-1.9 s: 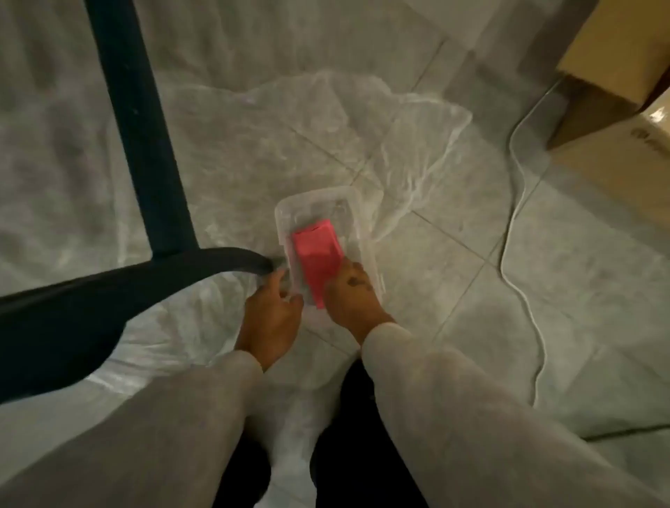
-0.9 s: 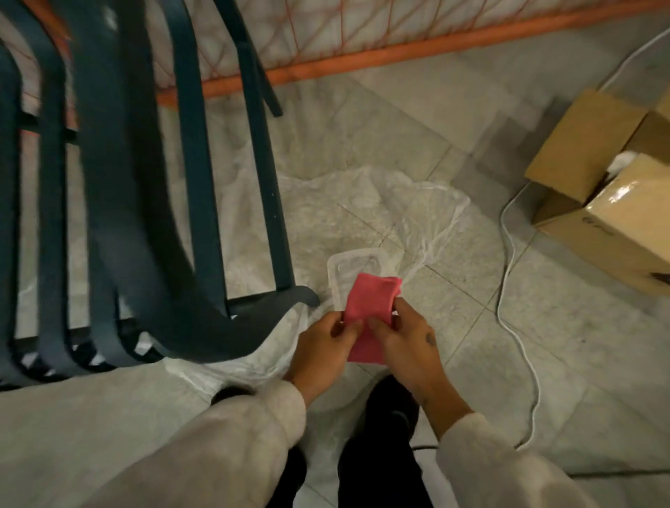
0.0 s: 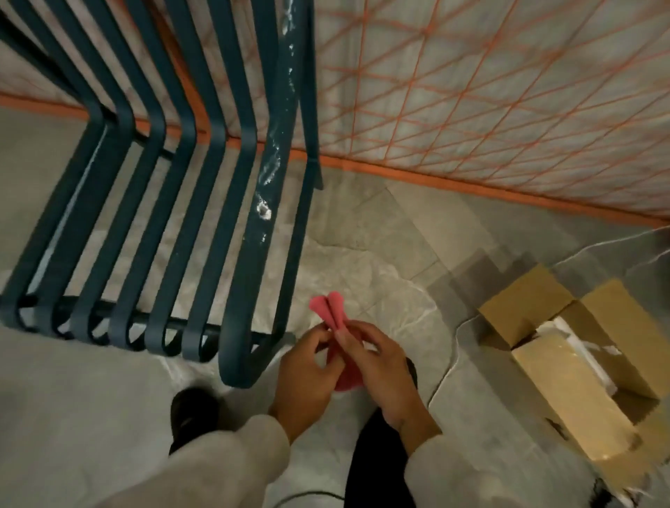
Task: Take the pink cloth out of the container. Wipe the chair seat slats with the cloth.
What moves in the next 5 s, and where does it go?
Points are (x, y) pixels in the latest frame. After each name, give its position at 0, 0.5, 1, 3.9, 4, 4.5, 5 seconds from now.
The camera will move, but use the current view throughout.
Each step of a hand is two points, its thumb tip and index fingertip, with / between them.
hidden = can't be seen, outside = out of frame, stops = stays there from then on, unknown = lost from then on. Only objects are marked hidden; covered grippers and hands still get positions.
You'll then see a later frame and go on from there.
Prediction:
pink cloth: (341, 344) (330, 274) (297, 265) (262, 252) (298, 278) (355, 278) (242, 304)
left hand: (348, 346)/(350, 333) (297, 315)/(291, 300) (296, 317)/(284, 301) (286, 289)/(247, 285) (297, 292)/(258, 284) (336, 285)/(326, 253) (234, 338)/(216, 306)
right hand: (340, 330)/(339, 320) (332, 276)/(318, 252) (316, 275)/(287, 262) (264, 270)/(250, 252) (275, 264)/(266, 264) (338, 263)/(326, 251) (242, 320)/(206, 282)

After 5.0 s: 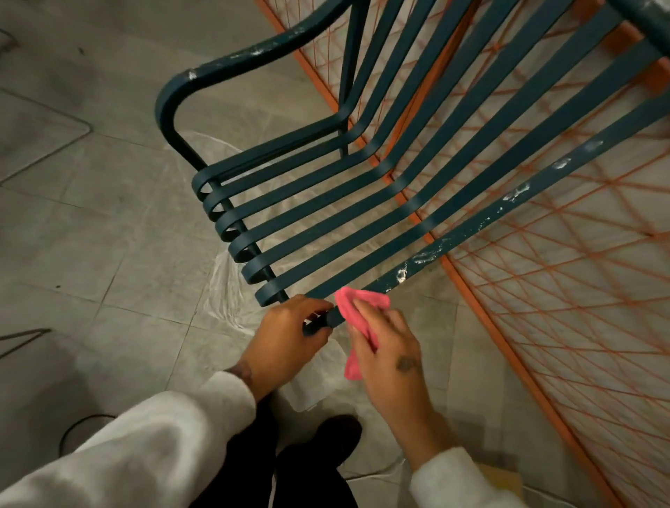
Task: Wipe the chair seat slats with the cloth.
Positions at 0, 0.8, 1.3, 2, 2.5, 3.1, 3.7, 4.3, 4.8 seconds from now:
pink cloth: (359, 319) (378, 308) (382, 298) (388, 293) (405, 314) (402, 291) (409, 293) (404, 278) (398, 283)
left hand: (331, 327)/(336, 301) (332, 326)/(334, 306) (359, 309)/(368, 290) (361, 308)/(371, 285) (369, 304)/(380, 283) stops
right hand: (351, 327)/(353, 291) (375, 316)/(377, 284) (375, 308)/(381, 279) (386, 303)/(388, 273) (401, 298)/(397, 277) (404, 300)/(395, 268) (411, 302)/(409, 270) (394, 291)/(402, 259) (387, 296)/(394, 267)

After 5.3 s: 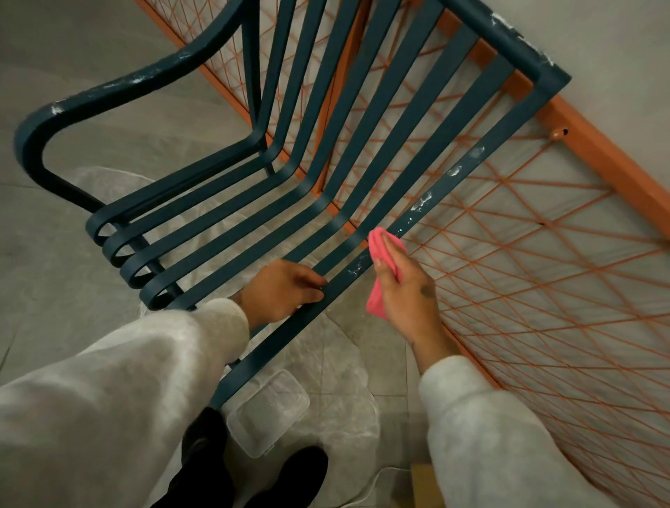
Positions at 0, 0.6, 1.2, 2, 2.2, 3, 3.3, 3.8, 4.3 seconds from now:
pink cloth: (382, 262) (367, 262) (343, 291) (374, 265) (364, 296) (388, 256) (410, 226) (406, 228) (401, 235)
left hand: (323, 292)/(327, 282) (322, 292)/(327, 284) (321, 293)/(324, 287) (327, 297)/(337, 268) (342, 282)/(346, 262) (364, 257)/(369, 250) stops
right hand: (379, 260)/(382, 229) (364, 273)/(362, 240) (340, 303)/(340, 269) (372, 275)/(368, 242) (363, 299)/(350, 270) (389, 267)/(379, 237) (406, 238)/(403, 204) (404, 242)/(401, 209) (398, 247)/(394, 216)

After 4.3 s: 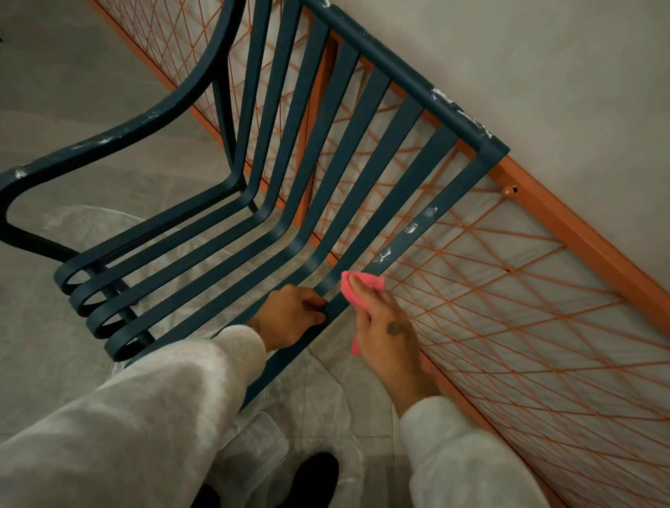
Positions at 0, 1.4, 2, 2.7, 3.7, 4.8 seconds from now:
pink cloth: (359, 292) (362, 288) (377, 298) (378, 269) (425, 275) (395, 255)
left hand: (322, 315)/(325, 304) (346, 295)/(355, 285) (343, 296)/(348, 285) (342, 296)/(346, 284) (373, 261)/(380, 244) (382, 264)/(384, 259)
right hand: (357, 304)/(352, 273) (367, 299)/(358, 266) (384, 282)/(380, 252) (387, 291)/(375, 259) (423, 258)/(425, 224) (399, 282)/(387, 244)

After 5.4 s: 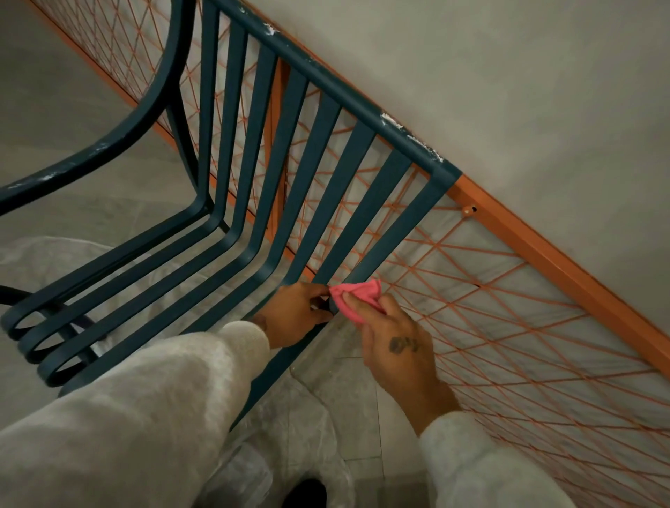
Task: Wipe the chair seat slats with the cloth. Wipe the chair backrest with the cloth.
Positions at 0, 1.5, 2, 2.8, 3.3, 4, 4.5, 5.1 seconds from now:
pink cloth: (357, 297) (332, 331) (430, 241) (396, 276) (485, 234) hidden hidden (368, 196)
left hand: (332, 313)/(337, 301) (321, 332)/(323, 321) (396, 226)/(412, 195) (400, 231)/(413, 213) (415, 183)/(429, 182) unknown
right hand: (366, 325)/(350, 290) (335, 342)/(322, 310) (449, 206)/(454, 187) (405, 237)/(403, 225) (498, 189)/(511, 147) unknown

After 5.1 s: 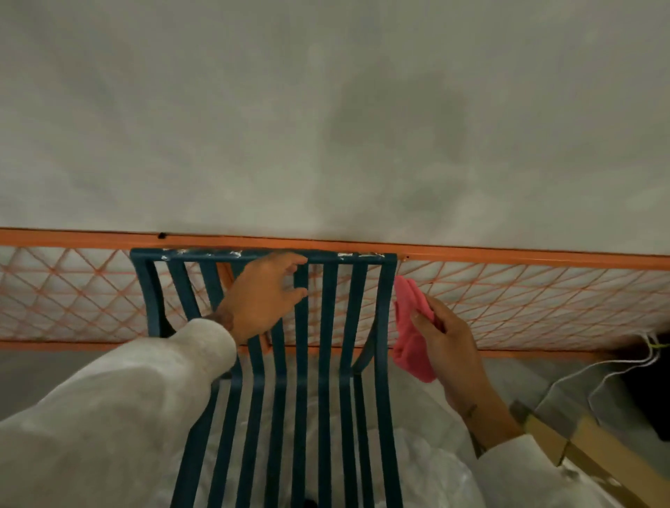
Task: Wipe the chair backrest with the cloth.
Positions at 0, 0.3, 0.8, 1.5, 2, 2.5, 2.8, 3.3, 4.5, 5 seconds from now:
pink cloth: (411, 330) (404, 306) (377, 248) (355, 248) (361, 255) (351, 250) (383, 260) (381, 256) (388, 260) (376, 256)
left hand: (307, 290)/(306, 255) (330, 262)/(333, 230) (315, 256)/(321, 251) stops
right hand: (412, 310)/(411, 293) (408, 285)/(407, 271) (372, 267)/(376, 245) (354, 262)/(355, 240) (353, 274)/(363, 241) (353, 253)/(354, 251) (387, 248)/(384, 254) (378, 263)/(390, 237) (366, 243)/(372, 248) (351, 242)/(359, 253)

